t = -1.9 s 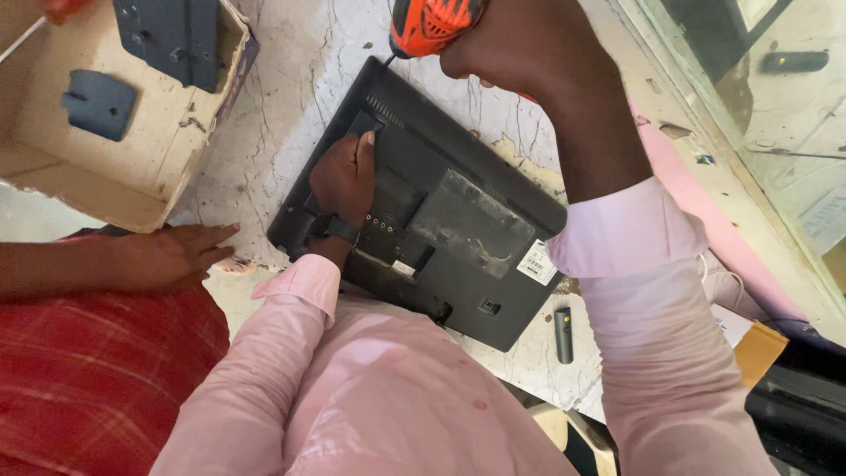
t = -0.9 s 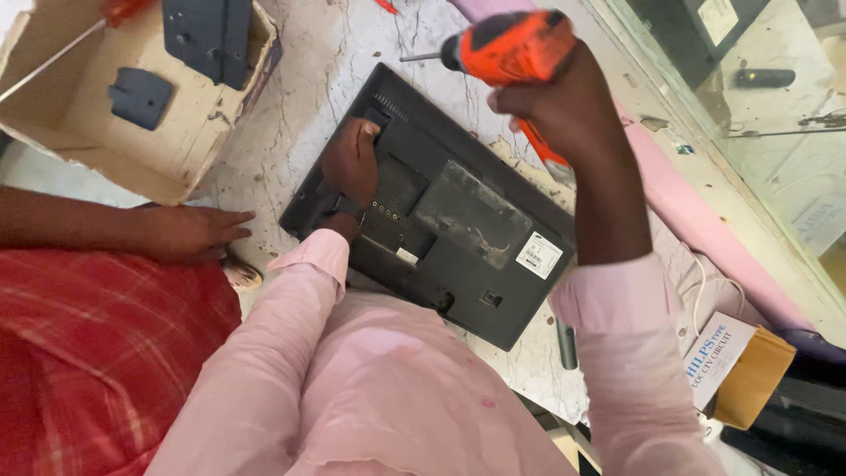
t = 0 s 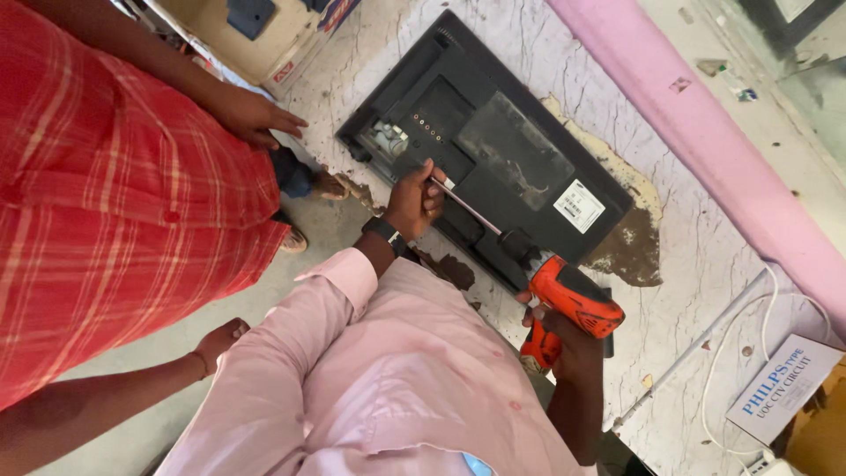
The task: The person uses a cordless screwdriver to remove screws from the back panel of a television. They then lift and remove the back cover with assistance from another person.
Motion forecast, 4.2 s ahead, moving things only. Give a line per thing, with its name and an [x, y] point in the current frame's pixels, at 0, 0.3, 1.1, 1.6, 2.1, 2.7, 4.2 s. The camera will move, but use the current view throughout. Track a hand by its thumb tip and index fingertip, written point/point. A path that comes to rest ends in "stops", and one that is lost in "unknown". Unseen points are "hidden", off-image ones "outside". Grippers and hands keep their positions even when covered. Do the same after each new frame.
orange cordless screwdriver: [571, 299] [573, 311] [561, 294] [505, 190] [482, 126] [527, 272] [563, 454]
left hand: [428, 161]/[437, 179] [412, 161]/[427, 179] [422, 176]/[418, 167] [339, 122]/[344, 129] [344, 133]/[347, 144] [333, 114]/[337, 126] [300, 33]/[302, 33]
right hand: [541, 317]/[542, 289] [543, 327]/[542, 310] [535, 313]/[536, 289] [493, 225]/[497, 188] [473, 166]/[489, 124] [515, 297]/[521, 273] [527, 441]/[566, 437]

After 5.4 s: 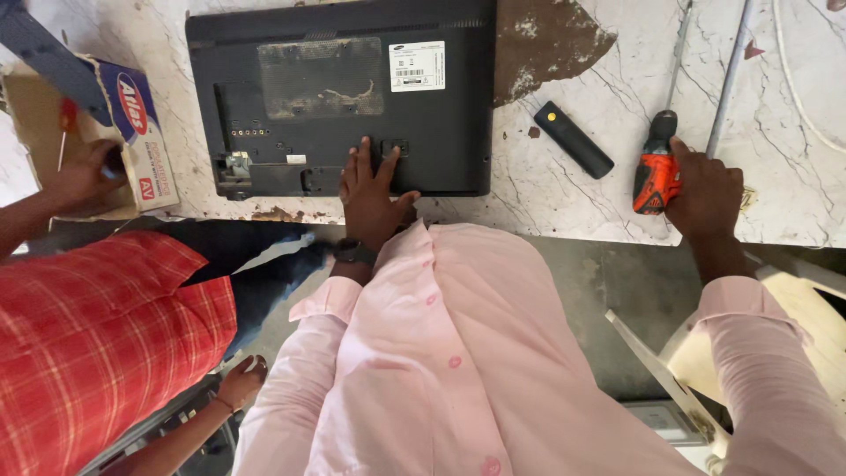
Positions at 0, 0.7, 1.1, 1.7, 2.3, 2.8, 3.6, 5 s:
black flat-screen television: [341, 99] [341, 99] [362, 97] [364, 102] [365, 107] [366, 94] [363, 83] [365, 102]
left hand: [415, 196]/[396, 153] [402, 196]/[385, 155] [310, 193]/[286, 151] [301, 187]/[299, 163] [302, 191]/[286, 162] [273, 196]/[272, 190] [240, 185]/[252, 175] [226, 83]/[201, 66]
right hand: [672, 183]/[677, 144] [666, 190]/[672, 139] [665, 184]/[676, 151] [468, 192]/[489, 130] [465, 188]/[500, 147] [464, 181]/[501, 146] [472, 173]/[505, 146] [462, 73]/[480, 57]

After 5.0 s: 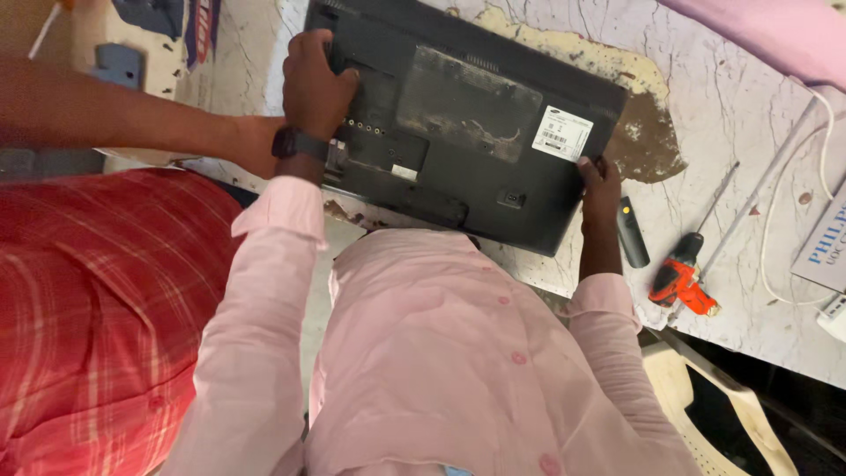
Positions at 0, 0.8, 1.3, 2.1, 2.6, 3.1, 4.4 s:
left hand: [355, 66]/[331, 36] outside outside [367, 81]/[378, 21] [372, 65]/[377, 18] [375, 168]/[346, 157] [342, 136]/[332, 145]
right hand: [579, 153]/[587, 141] [630, 78]/[624, 108] [601, 93]/[619, 75] [549, 219]/[578, 197] [533, 229]/[573, 207] [535, 230]/[566, 211] [598, 202]/[572, 194]

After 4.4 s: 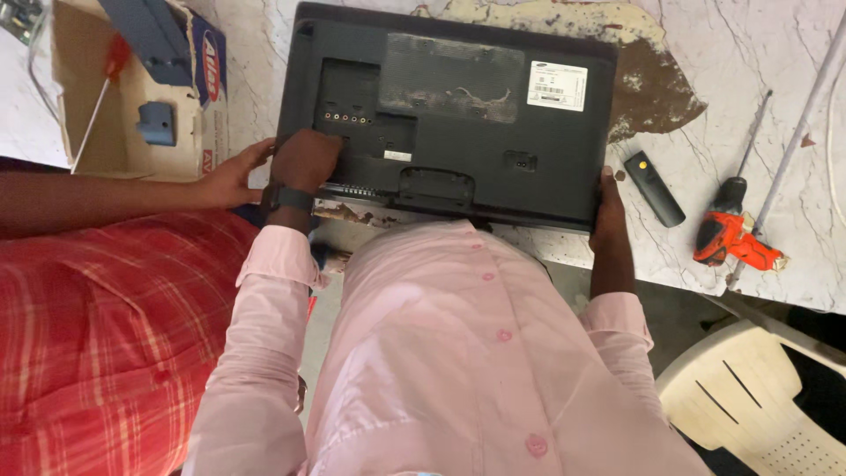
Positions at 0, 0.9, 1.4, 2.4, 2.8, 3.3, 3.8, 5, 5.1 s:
black flat-screen television: [444, 116] [489, 137] [488, 91] [484, 79] [480, 84] [453, 97] [448, 76] [491, 75] [503, 85]
left hand: [337, 142]/[331, 153] [363, 37]/[356, 40] outside [270, 81]/[222, 70] [264, 82]/[214, 77] [257, 111]/[211, 98] [265, 69]/[216, 19] [413, 116]/[334, 77] [477, 134]/[414, 86]
right hand: [609, 163]/[583, 163] [718, 218]/[669, 219] [777, 147]/[727, 162] [814, 142]/[739, 153] [814, 142]/[728, 160] [812, 159]/[713, 163] [741, 189]/[793, 127] [731, 166]/[785, 127] [723, 170]/[781, 132]

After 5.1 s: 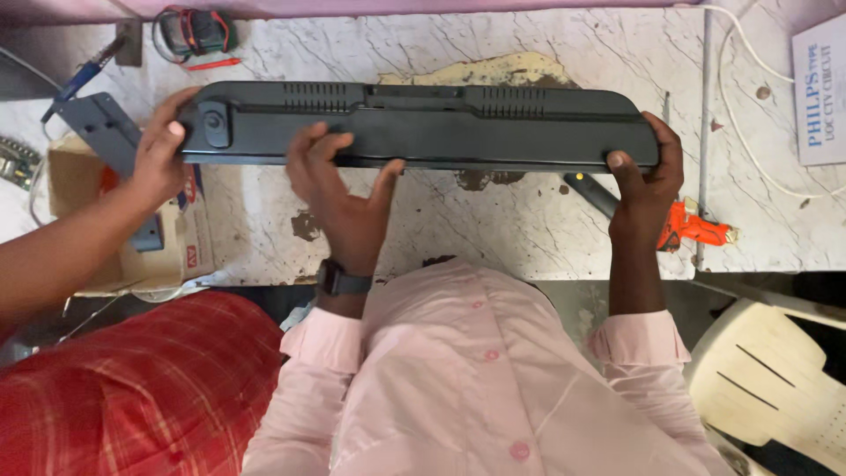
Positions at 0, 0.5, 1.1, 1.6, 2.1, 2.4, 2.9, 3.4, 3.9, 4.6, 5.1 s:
orange cordless screwdriver: [681, 223] [681, 223] [681, 223] [681, 223] [681, 223] [681, 223] [681, 223] [681, 223] [667, 218] [677, 223] [678, 254]
black flat-screen television: [416, 126] [376, 131] [391, 171] [416, 183] [393, 187] [389, 183] [388, 186] [391, 185] [404, 187] [412, 186] [406, 188]
left hand: [403, 165]/[344, 139] [403, 165]/[277, 175] [420, 208]/[414, 197] [414, 251]/[410, 247] [415, 260]/[411, 256] [413, 251]/[413, 242] [412, 251]/[417, 250] [418, 252]/[424, 261] [425, 254]/[420, 254] [423, 248]/[418, 246] [427, 249]/[419, 241]
right hand: [609, 156]/[643, 119] [534, 172]/[542, 86] [500, 226]/[450, 134] [482, 270]/[447, 194] [468, 282]/[440, 234] [436, 259]/[430, 234] [384, 253]/[388, 242] [389, 240]/[389, 234] [670, 233]/[711, 196] [667, 245]/[685, 215] [637, 273]/[640, 245]

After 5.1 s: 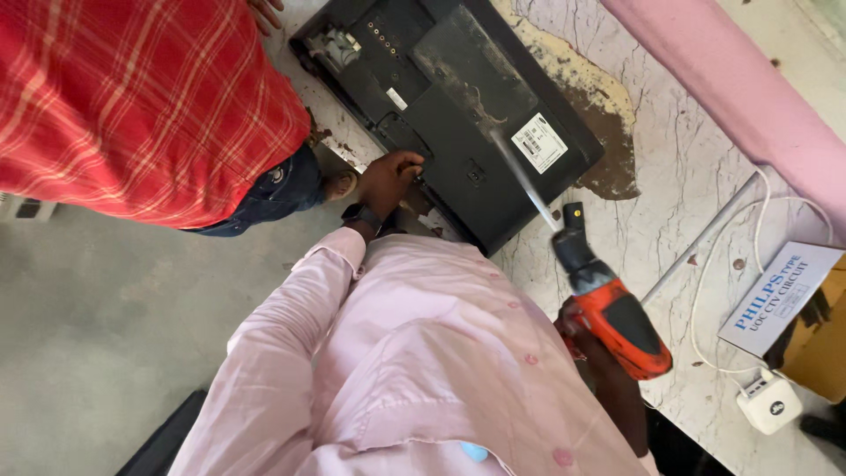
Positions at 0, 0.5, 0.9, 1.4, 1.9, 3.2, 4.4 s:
orange cordless screwdriver: [615, 317] [549, 259] [544, 256] [526, 254] [492, 198] [511, 178] [477, 154]
left hand: [419, 170]/[419, 159] [423, 173]/[423, 164] [422, 173]/[422, 163] [422, 173]/[422, 164] [424, 171]/[424, 163] [422, 170]/[423, 152] [388, 142]/[397, 139]
right hand: [570, 314]/[589, 294] [544, 289]/[549, 268] [540, 282]/[545, 262] [531, 278]/[533, 255] [505, 240]/[520, 218] [518, 228]/[511, 196] [479, 204]/[478, 180]

